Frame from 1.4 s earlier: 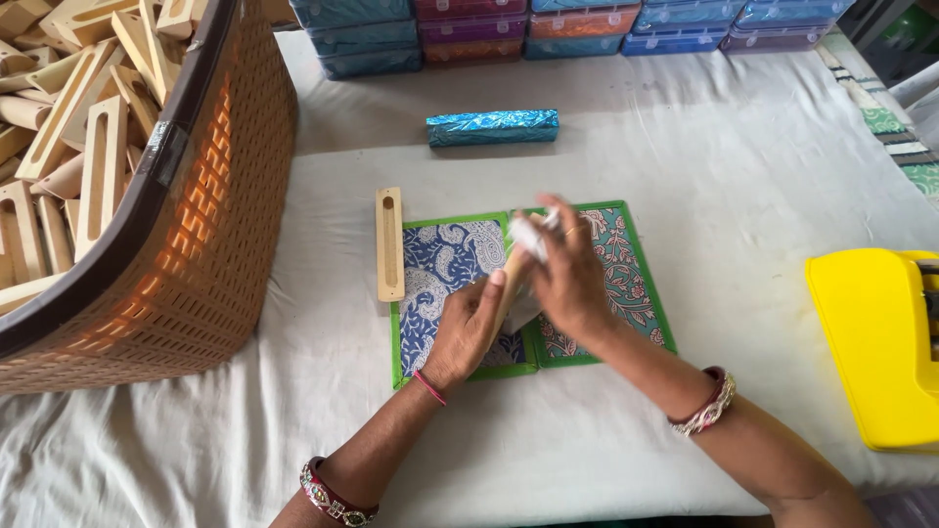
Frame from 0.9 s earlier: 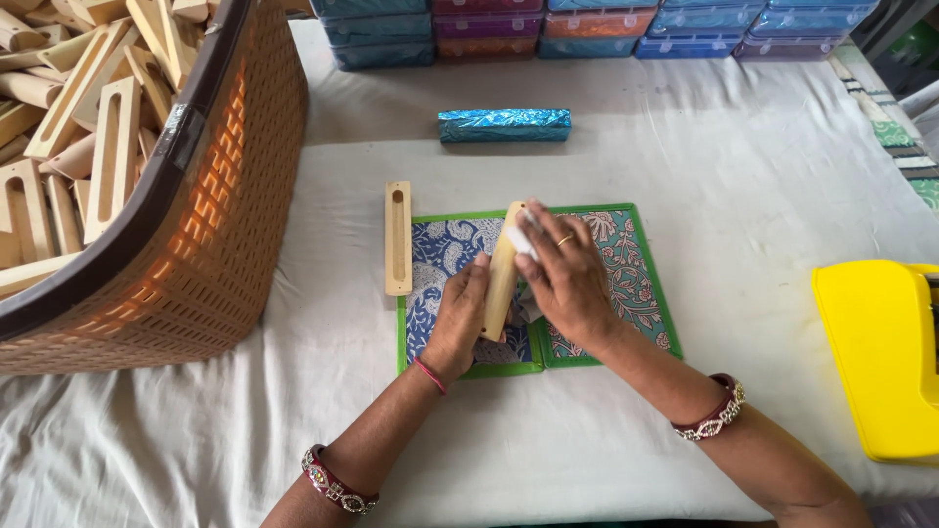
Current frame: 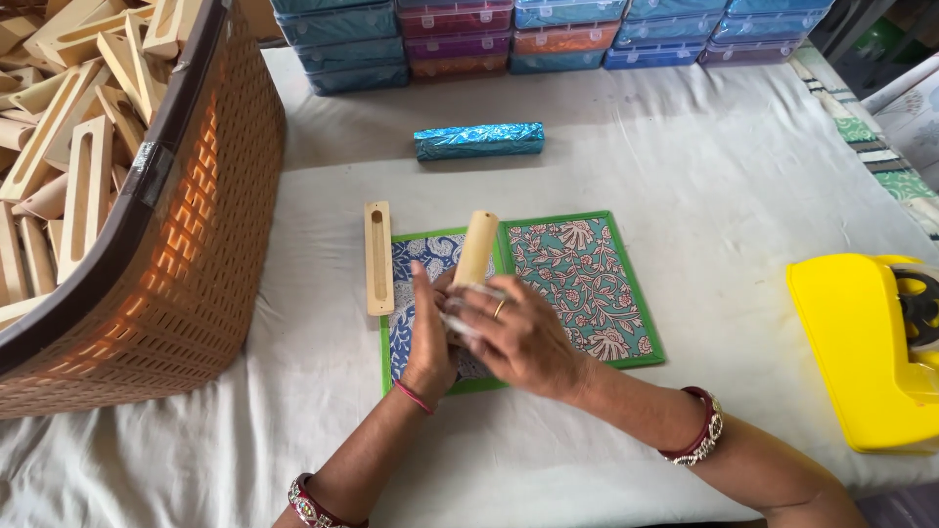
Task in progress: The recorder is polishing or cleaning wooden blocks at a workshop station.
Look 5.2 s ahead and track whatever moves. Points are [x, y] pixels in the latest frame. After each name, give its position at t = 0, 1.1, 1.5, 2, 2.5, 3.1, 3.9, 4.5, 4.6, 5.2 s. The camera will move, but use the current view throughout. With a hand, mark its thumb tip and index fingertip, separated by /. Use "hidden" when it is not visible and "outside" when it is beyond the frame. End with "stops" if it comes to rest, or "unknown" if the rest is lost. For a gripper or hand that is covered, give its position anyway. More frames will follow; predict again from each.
slotted wooden block: [469, 273] [495, 293] [490, 273] [469, 271] [489, 284] [461, 273] [490, 274] [481, 275] [484, 276] [476, 268]
white cleaning cloth: [462, 315] [514, 304] [540, 278] [521, 270] [510, 263] [471, 334] [514, 291] [489, 348] [492, 345] [484, 348]
left hand: [415, 268]/[467, 268] [485, 288]/[500, 304] [491, 296]/[484, 265] [451, 270]/[463, 260] [478, 281]/[485, 262] [442, 262]/[466, 274] [477, 278]/[491, 256] [466, 271]/[480, 255] [469, 273]/[483, 258] [452, 260]/[481, 262]
right hand: [470, 334]/[455, 311] [512, 261]/[504, 231] [547, 222]/[545, 220] [522, 263]/[528, 231] [511, 281]/[500, 245] [482, 349]/[470, 336] [504, 282]/[515, 255] [477, 331]/[478, 306] [482, 324]/[480, 300] [476, 335]/[477, 311]

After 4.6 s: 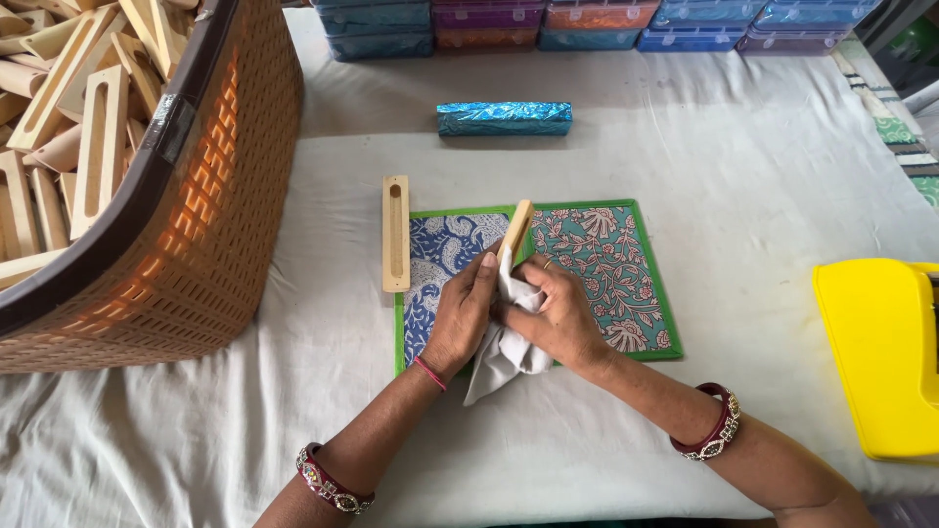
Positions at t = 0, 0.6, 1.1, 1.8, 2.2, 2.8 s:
white cleaning cloth: [508, 331] [501, 334] [495, 334] [542, 261] [537, 285] [532, 261]
left hand: [492, 257]/[504, 243] [474, 242]/[500, 247] [468, 242]/[505, 245] [498, 260]/[516, 270] [496, 264]/[505, 313] [470, 239]/[517, 278]
right hand: [499, 309]/[499, 286] [494, 321]/[496, 296] [492, 326]/[499, 306] [545, 244]/[536, 236] [527, 263]/[538, 211] [523, 260]/[533, 217]

